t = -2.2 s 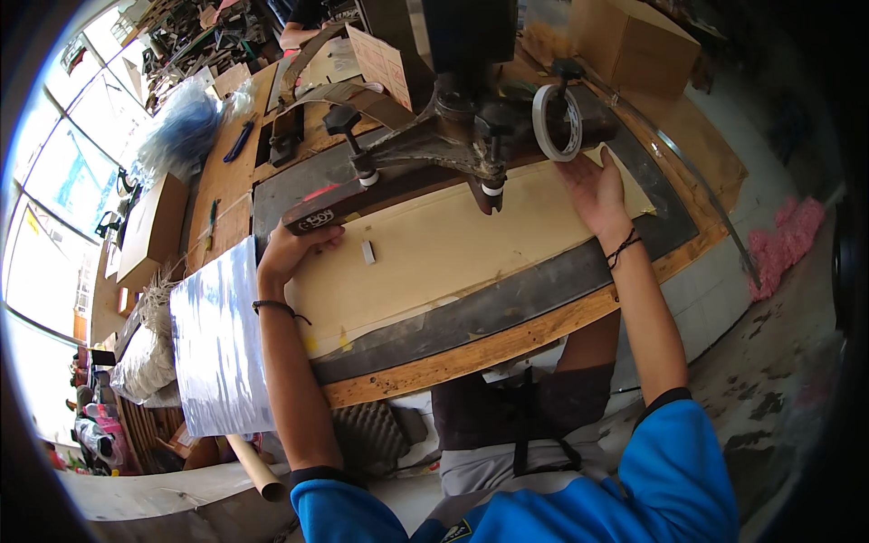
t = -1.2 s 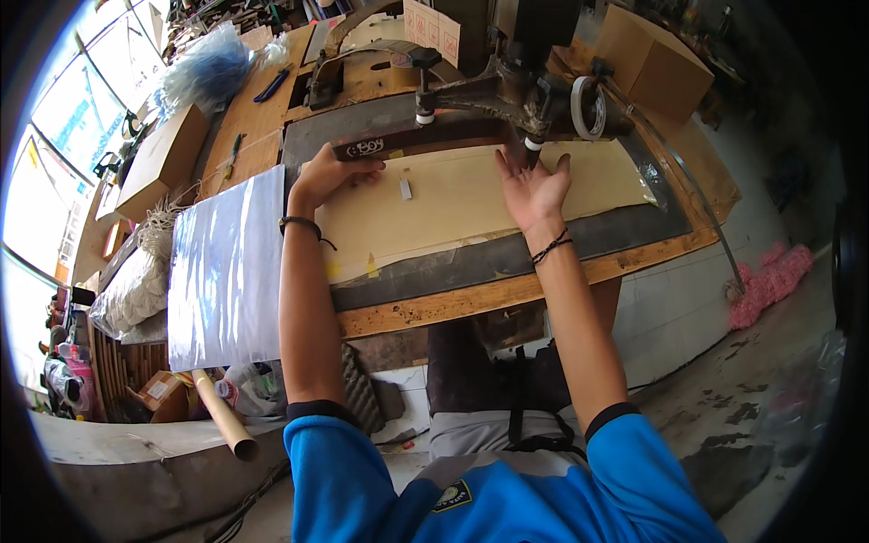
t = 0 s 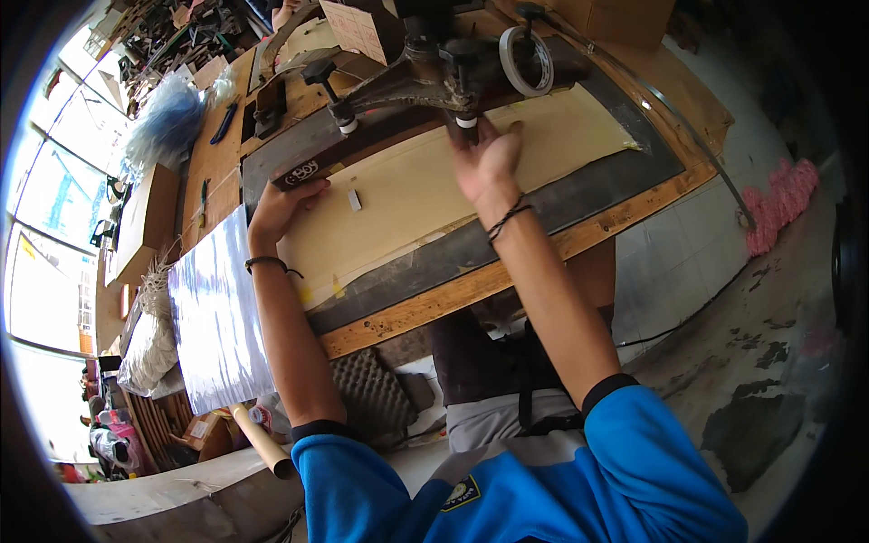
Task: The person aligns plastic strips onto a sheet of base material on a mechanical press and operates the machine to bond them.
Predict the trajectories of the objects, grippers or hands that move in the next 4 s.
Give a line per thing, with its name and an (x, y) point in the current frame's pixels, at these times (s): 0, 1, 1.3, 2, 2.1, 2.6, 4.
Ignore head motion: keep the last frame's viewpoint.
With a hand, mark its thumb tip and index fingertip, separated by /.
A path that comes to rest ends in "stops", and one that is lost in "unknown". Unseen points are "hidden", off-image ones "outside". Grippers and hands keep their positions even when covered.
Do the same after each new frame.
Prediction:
right hand: (525, 124)/(472, 108) (445, 125)/(418, 123) (408, 141)/(406, 126) (526, 107)/(510, 99) (511, 115)/(503, 100) (483, 133)/(474, 107) (559, 101)/(547, 94)

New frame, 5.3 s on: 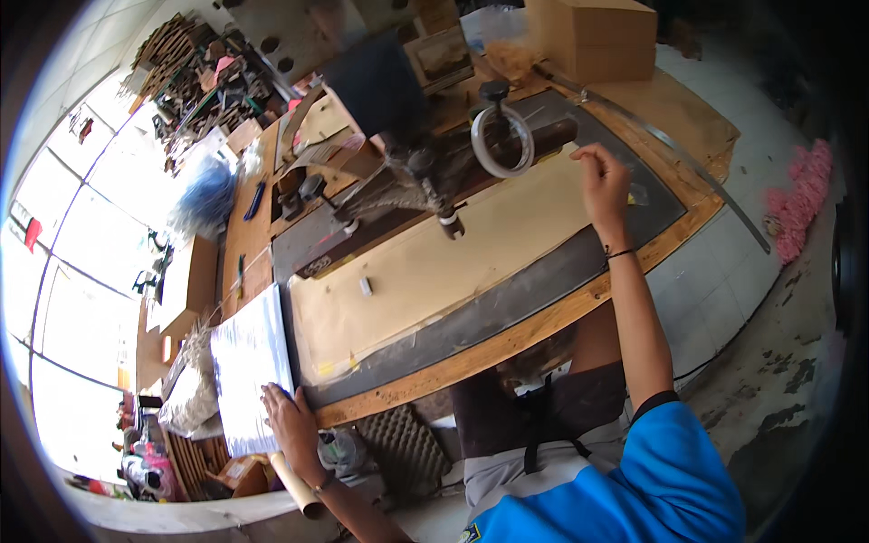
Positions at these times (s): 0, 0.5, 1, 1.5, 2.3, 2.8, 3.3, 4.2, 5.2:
clear plastic sheet: (253, 369) (252, 370) (255, 371) (165, 421) (493, 345) (511, 332) (479, 300) (491, 305) (479, 296)
left hand: (300, 387)/(268, 384) (286, 408)/(274, 395) (280, 400)/(279, 398) (153, 422)/(151, 417) (525, 388)/(520, 351) (473, 334)/(438, 292) (426, 296)/(402, 259) (403, 287)/(381, 261) (398, 280)/(379, 254)
right hand: (583, 155)/(575, 158) (558, 210)/(551, 211) (565, 218)/(558, 219) (566, 210)/(557, 212) (574, 325)/(568, 304) (543, 280)/(533, 255) (515, 241)/(499, 219) (509, 236)/(498, 209) (520, 216)/(511, 195)

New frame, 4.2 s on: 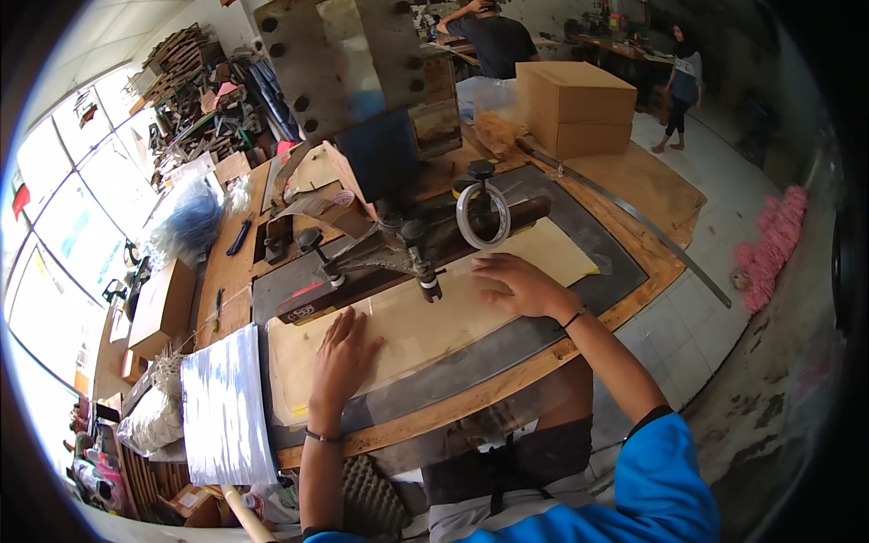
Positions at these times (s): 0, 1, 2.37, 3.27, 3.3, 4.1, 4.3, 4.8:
clear plastic sheet: (462, 364) (451, 355) (453, 350) (442, 347) (443, 348) (445, 357) (441, 361) (452, 363)
left hand: (380, 341)/(361, 314) (375, 334)/(358, 308) (355, 336)/(340, 315) (349, 344)/(338, 323) (348, 347)/(337, 326) (374, 394)/(365, 376) stops
right hand: (482, 301)/(474, 275) (493, 283)/(486, 263) (504, 271)/(499, 258) (503, 265)/(500, 256) (504, 263)/(501, 254) (544, 290)/(542, 284) stops

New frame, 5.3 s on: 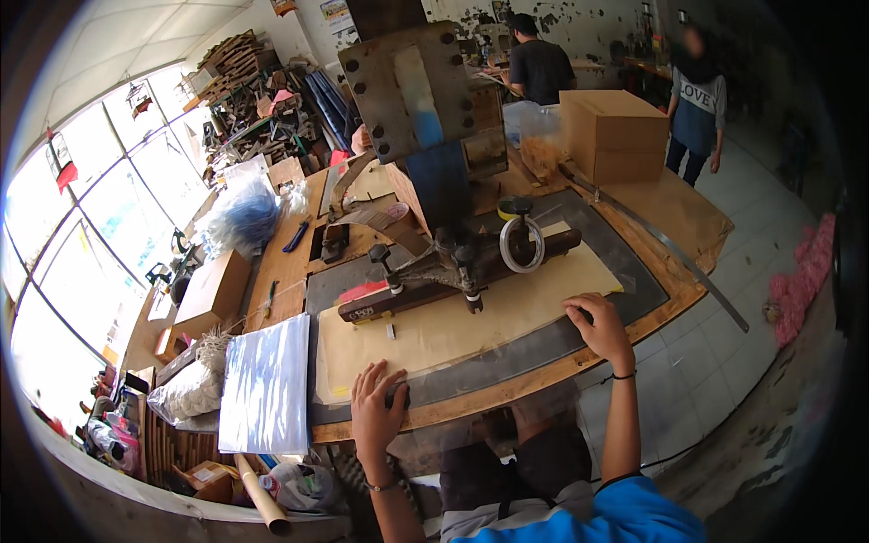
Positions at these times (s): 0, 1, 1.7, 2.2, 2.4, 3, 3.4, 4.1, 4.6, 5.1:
right hand: (568, 309)/(568, 305) (570, 311)/(569, 305) (573, 309)/(571, 305) (572, 308)/(571, 303) (572, 309)/(571, 304) (573, 309)/(571, 304) (571, 309)/(570, 304) (572, 308)/(571, 303) (572, 308)/(572, 303) (512, 357)/(508, 325)

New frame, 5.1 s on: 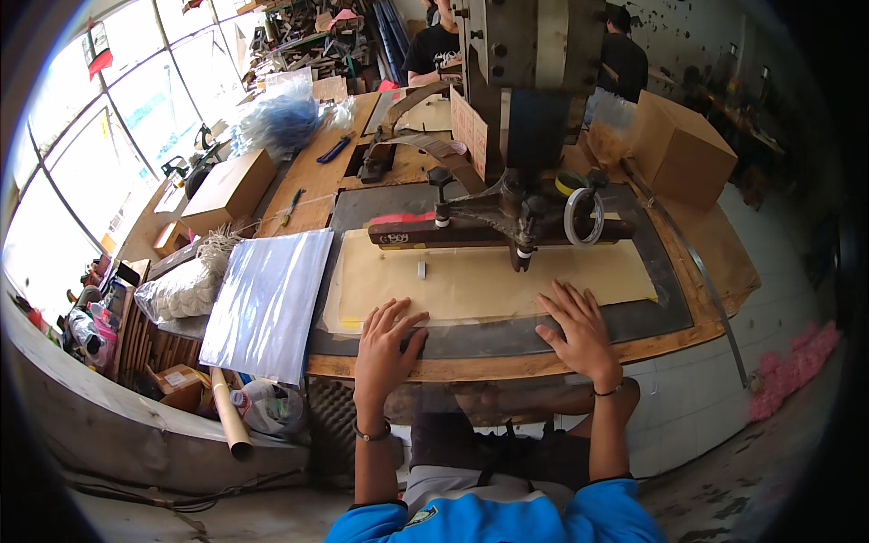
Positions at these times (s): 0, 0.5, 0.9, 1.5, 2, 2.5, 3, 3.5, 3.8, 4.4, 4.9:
clear plastic sheet: (502, 320) (497, 342) (520, 336) (522, 343) (523, 347) (523, 346) (540, 351) (547, 347) (547, 349) (536, 339) (538, 344)
left hand: (423, 333)/(424, 315) (432, 336)/(429, 314) (440, 354)/(434, 344) (477, 322)/(472, 285) (479, 326)/(484, 299) (477, 319)/(486, 310) (503, 332)/(499, 315) (510, 342)/(495, 325) (508, 342)/(488, 334) (459, 326)/(454, 330) (457, 326)/(453, 331)
right hand: (538, 330)/(542, 297) (556, 362)/(557, 326) (573, 297)/(577, 272) (568, 314)/(572, 289) (566, 319)/(567, 287) (566, 318)/(565, 290) (573, 311)/(572, 292) (581, 307)/(582, 271) (585, 303)/(587, 270) (597, 295)/(606, 239) (603, 303)/(622, 240)

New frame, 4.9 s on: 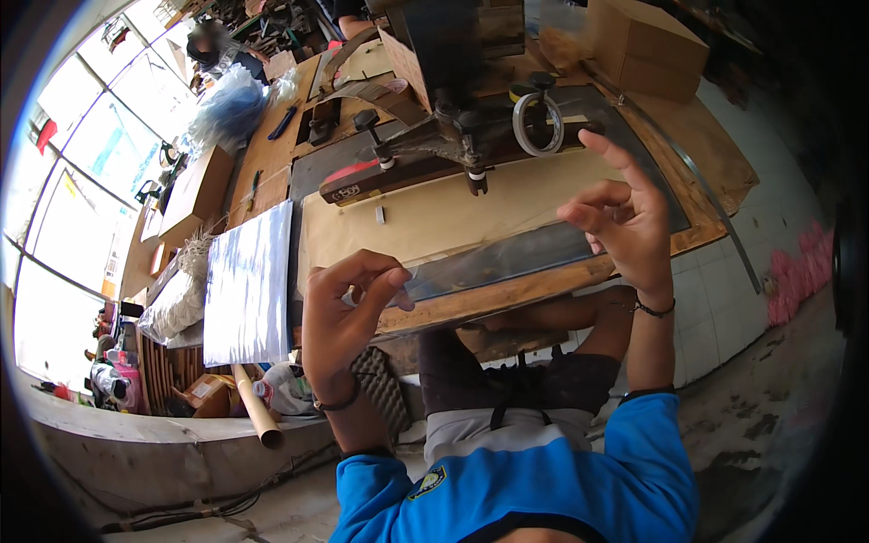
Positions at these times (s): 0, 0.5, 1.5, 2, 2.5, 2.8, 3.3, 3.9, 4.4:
clear plastic sheet: (496, 271) (494, 268) (506, 277) (522, 292) (510, 271) (509, 275) (520, 264) (548, 244) (537, 263)
left hand: (402, 268)/(402, 275) (385, 285)/(351, 233) (359, 280)/(377, 278) (502, 296)/(506, 287) (488, 264)/(494, 263) (490, 257)/(491, 252) (483, 264)/(484, 263) (448, 266)/(448, 264) (503, 263)/(505, 260)
right hand: (564, 213)/(576, 137) (608, 174)/(611, 130) (634, 209)/(637, 216) (541, 280)/(530, 284) (513, 238)/(513, 228) (504, 243)/(504, 239) (538, 206)/(534, 205) (663, 148)/(647, 148) (552, 230)/(545, 226)

